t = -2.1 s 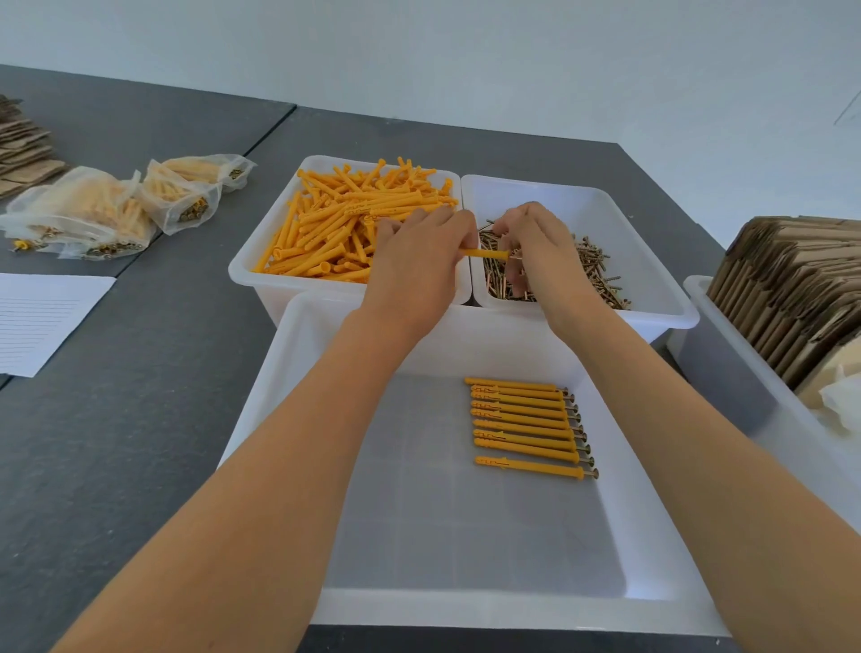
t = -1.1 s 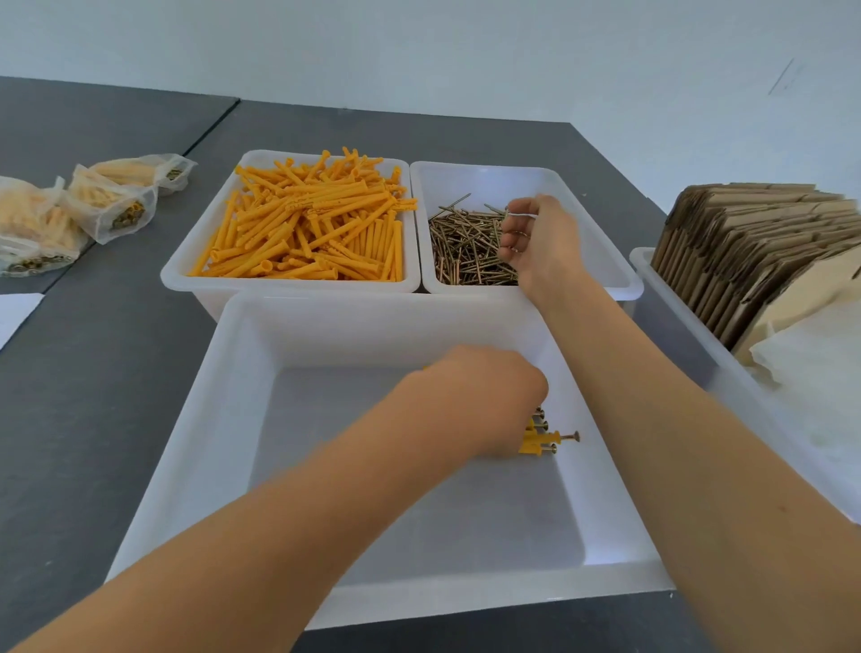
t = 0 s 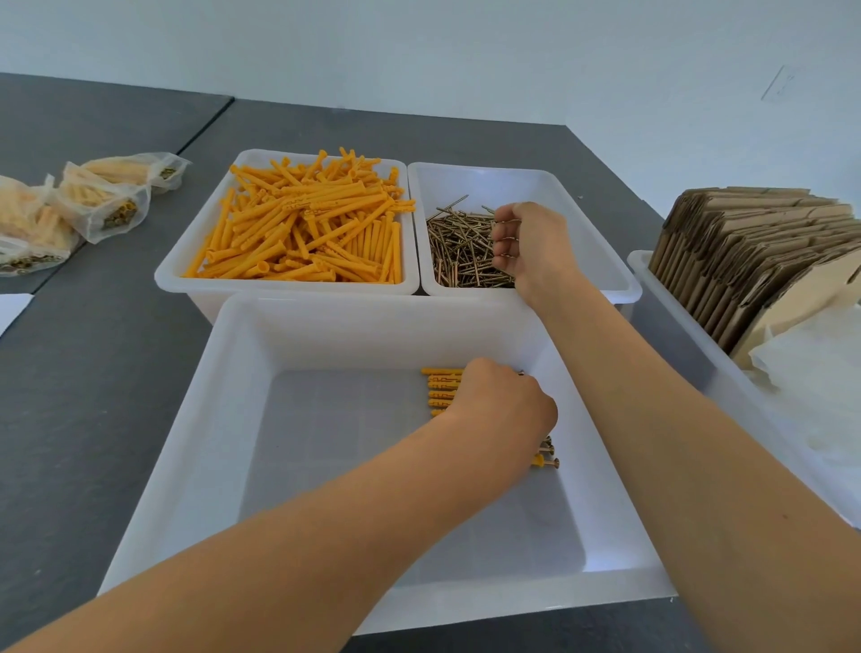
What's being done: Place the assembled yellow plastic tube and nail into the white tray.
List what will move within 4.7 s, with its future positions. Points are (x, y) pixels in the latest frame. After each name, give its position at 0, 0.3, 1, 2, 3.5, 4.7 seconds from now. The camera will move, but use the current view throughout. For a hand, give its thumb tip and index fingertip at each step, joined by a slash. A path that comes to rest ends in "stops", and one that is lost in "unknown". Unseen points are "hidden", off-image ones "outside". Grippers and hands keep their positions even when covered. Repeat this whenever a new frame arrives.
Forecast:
yellow plastic tube with nail: (535, 460) (492, 456) stops
yellow plastic tube: hidden hidden hidden (383, 219) (399, 169) (516, 492)
long metal nail: hidden hidden hidden (480, 189) (420, 113) (555, 486)
left hand: (517, 423)/(522, 426) (535, 387)/(508, 386) (366, 257)/(361, 254) (391, 210)/(376, 225) (389, 173)/(408, 196) (551, 458)/(540, 433)
right hand: (514, 228)/(494, 219) (510, 229)/(490, 232) (462, 264)/(478, 286) (511, 213)/(511, 200) (450, 183)/(450, 194) (515, 231)/(499, 220)

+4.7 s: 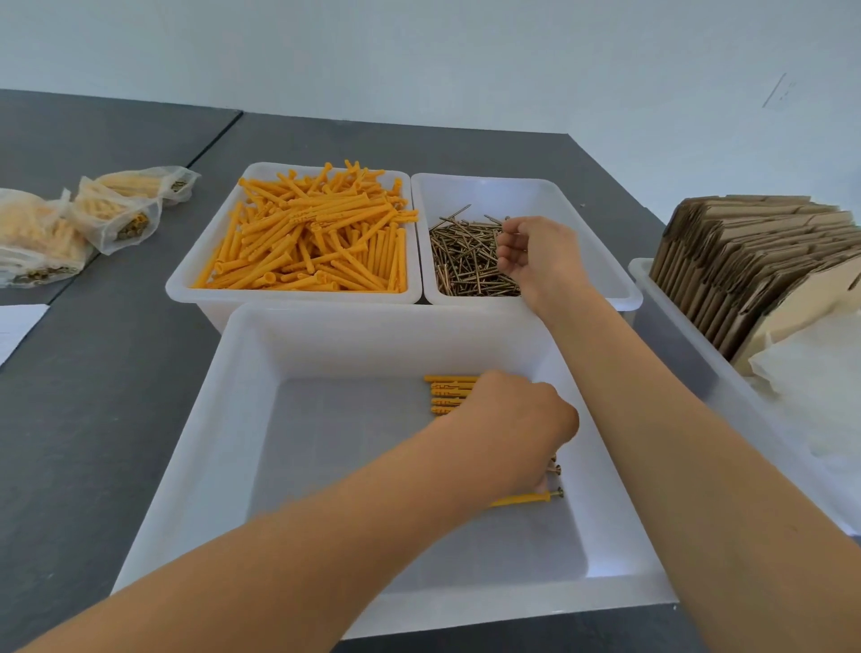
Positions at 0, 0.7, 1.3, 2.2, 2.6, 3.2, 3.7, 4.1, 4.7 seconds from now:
yellow plastic tube: (518, 499) (539, 482) (540, 479) (494, 472) stops
yellow plastic tube: hidden hidden hidden hidden hidden hidden hidden (408, 243) (398, 219)
left hand: (552, 465)/(541, 440) (531, 456)/(531, 449) (522, 432)/(527, 442) (525, 351)/(494, 362) (364, 241)/(361, 229) (349, 252)/(364, 253) (366, 231)/(373, 187) (392, 234)/(405, 186) (395, 215)/(387, 215)
right hand: (516, 240)/(500, 229) (512, 239)/(498, 230) (511, 239)/(497, 231) (471, 275)/(479, 286) (476, 282)/(477, 296) (484, 228)/(469, 238) (482, 216)/(468, 226) (503, 209)/(478, 217) (522, 225)/(500, 217)

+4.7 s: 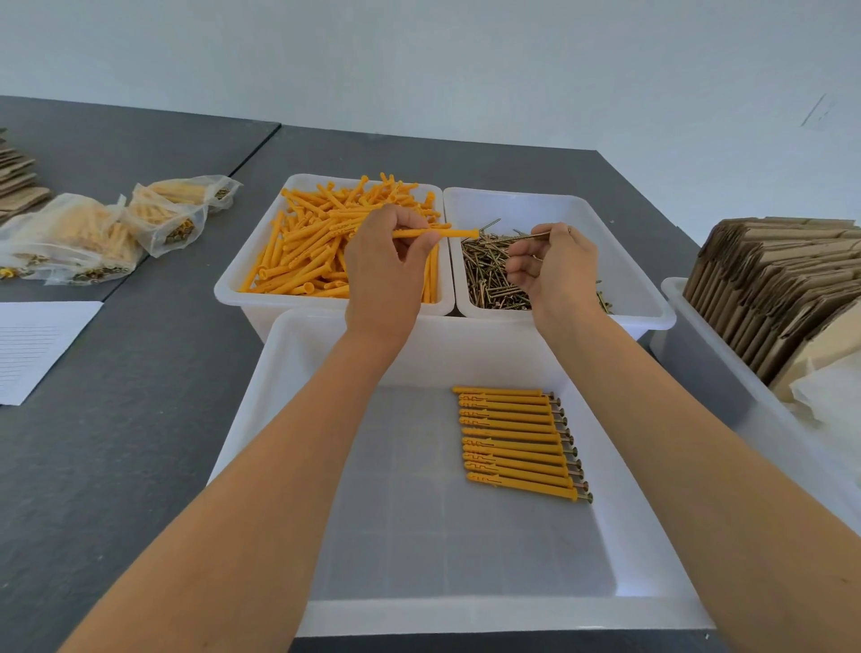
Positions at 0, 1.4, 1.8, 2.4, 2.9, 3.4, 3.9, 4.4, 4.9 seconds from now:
yellow plastic tube: (436, 233) (514, 305) (541, 496) (576, 512) (574, 508) (549, 504) (525, 500) stops
long metal nail: (515, 236) (557, 256) (601, 501) (591, 516) stops
left hand: (433, 228)/(425, 229) (536, 285)/(542, 300) (570, 507)/(568, 486) (557, 491)/(563, 478) (560, 471)/(564, 467) (581, 475)/(559, 461) (468, 245)/(465, 258) (418, 280)/(414, 276) (407, 260)/(410, 287)
right hand: (555, 242)/(534, 233) (574, 226)/(533, 239) (566, 246)/(539, 242) (553, 250)/(531, 244) (552, 251)/(531, 245) (553, 254)/(529, 247) (504, 291)/(513, 288) (511, 295)/(517, 308) (537, 267)/(528, 277)

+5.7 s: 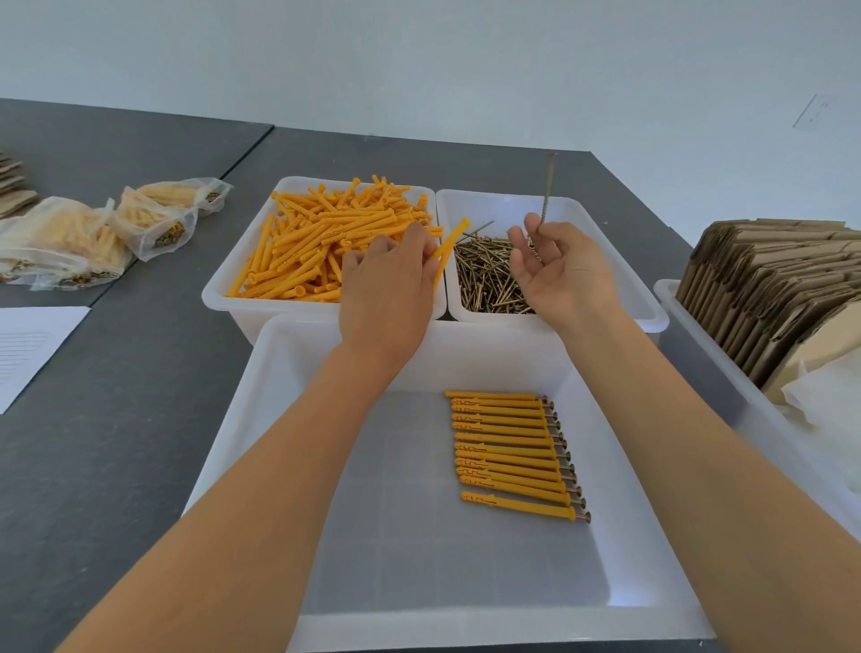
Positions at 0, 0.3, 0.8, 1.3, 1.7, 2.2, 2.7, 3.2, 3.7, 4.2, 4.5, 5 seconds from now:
yellow plastic tube: (449, 241) (455, 248) (461, 256) (462, 257) (452, 260) (523, 391) (529, 516) (571, 526) (571, 527) (520, 514) stops
long metal nail: (546, 193) (538, 222) (527, 223) (528, 224) (471, 240) (526, 369) (589, 518) (587, 532) stops
left hand: (427, 250)/(426, 248) (436, 255)/(430, 254) (446, 265)/(442, 266) (445, 267)/(441, 267) (456, 261)/(445, 268) (546, 376)/(540, 367) (556, 515)/(557, 493) (566, 493)/(561, 486) (565, 499)/(566, 489) (551, 339)/(523, 362) (416, 266)/(406, 239) (410, 282)/(397, 279)
right hand: (531, 228)/(534, 223) (521, 218)/(499, 228) (522, 217)/(506, 227) (519, 224)/(507, 229) (459, 240)/(462, 240) (585, 234)/(558, 238) (554, 246)/(538, 238) (552, 249)/(535, 239) (549, 252)/(531, 240) (532, 261)/(530, 276) (497, 288)/(508, 311) (504, 287)/(514, 311)

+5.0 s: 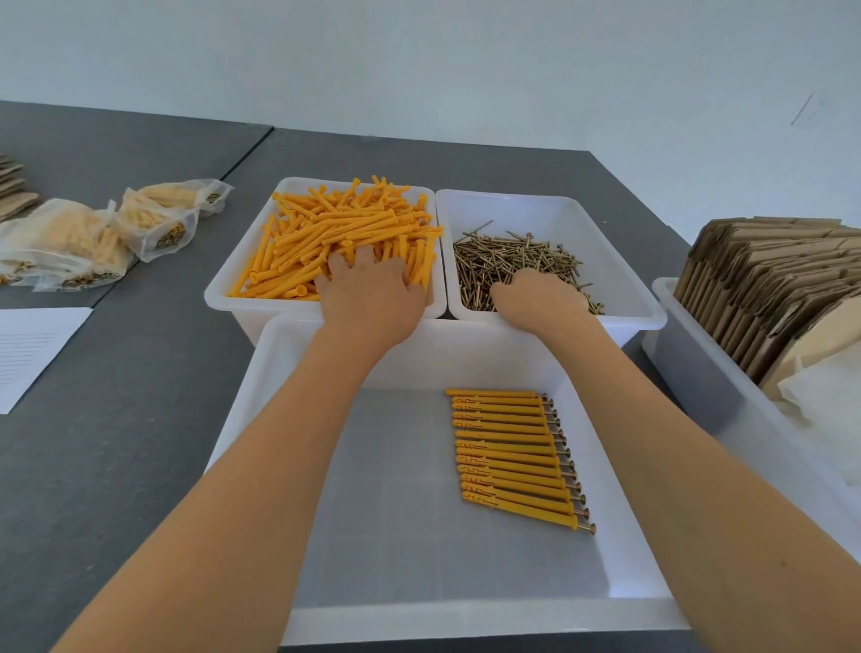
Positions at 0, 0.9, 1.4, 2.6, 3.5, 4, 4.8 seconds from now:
yellow plastic tube: hidden (457, 243) (459, 243) (454, 241) (547, 494) (560, 512) (580, 537)
long metal nail: hidden (541, 213) (506, 212) (500, 213) (620, 456) (610, 490) (595, 539)
left hand: (410, 281)/(398, 279) (428, 246)/(433, 244) (429, 247)/(434, 244) (430, 247)/(432, 247) (547, 504)/(538, 510) unknown
right hand: (504, 285)/(514, 309) (530, 214)/(510, 215) (536, 215)/(529, 196) (492, 219)/(481, 207) (558, 252)/(548, 241) (559, 259)/(543, 244) (556, 258)/(536, 245)

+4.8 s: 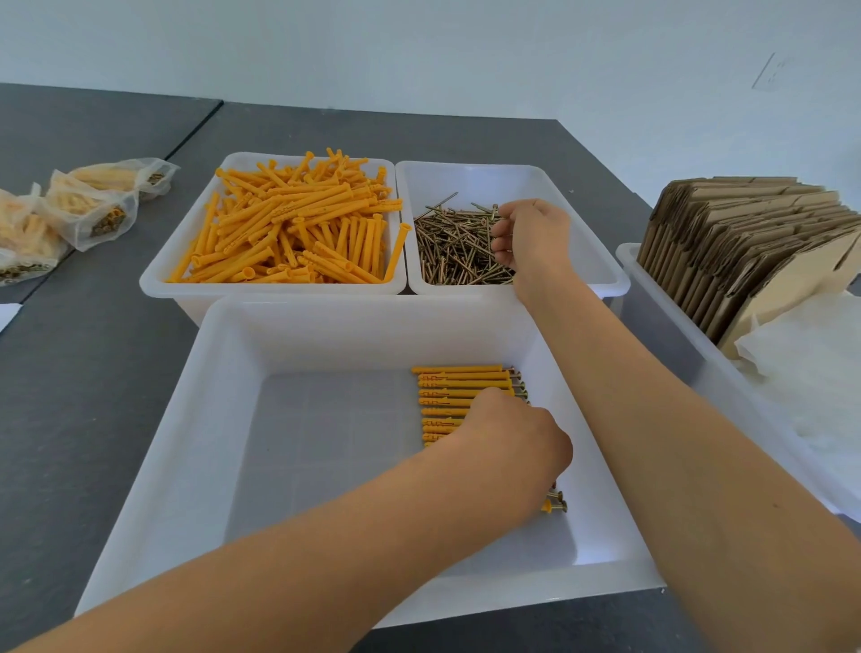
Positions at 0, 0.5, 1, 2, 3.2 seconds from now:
yellow plastic tube: (546, 508) (495, 501) stops
yellow plastic tube: (397, 253) (397, 253) (397, 253) (400, 244) (396, 224)
left hand: (522, 451)/(532, 463) (547, 470)/(517, 445) (334, 220)/(340, 212) (392, 250)/(387, 264) (372, 223)/(384, 209)
right hand: (519, 227)/(498, 214) (517, 228)/(492, 218) (445, 262)/(464, 281) (482, 239)/(463, 237) (459, 203)/(447, 196)

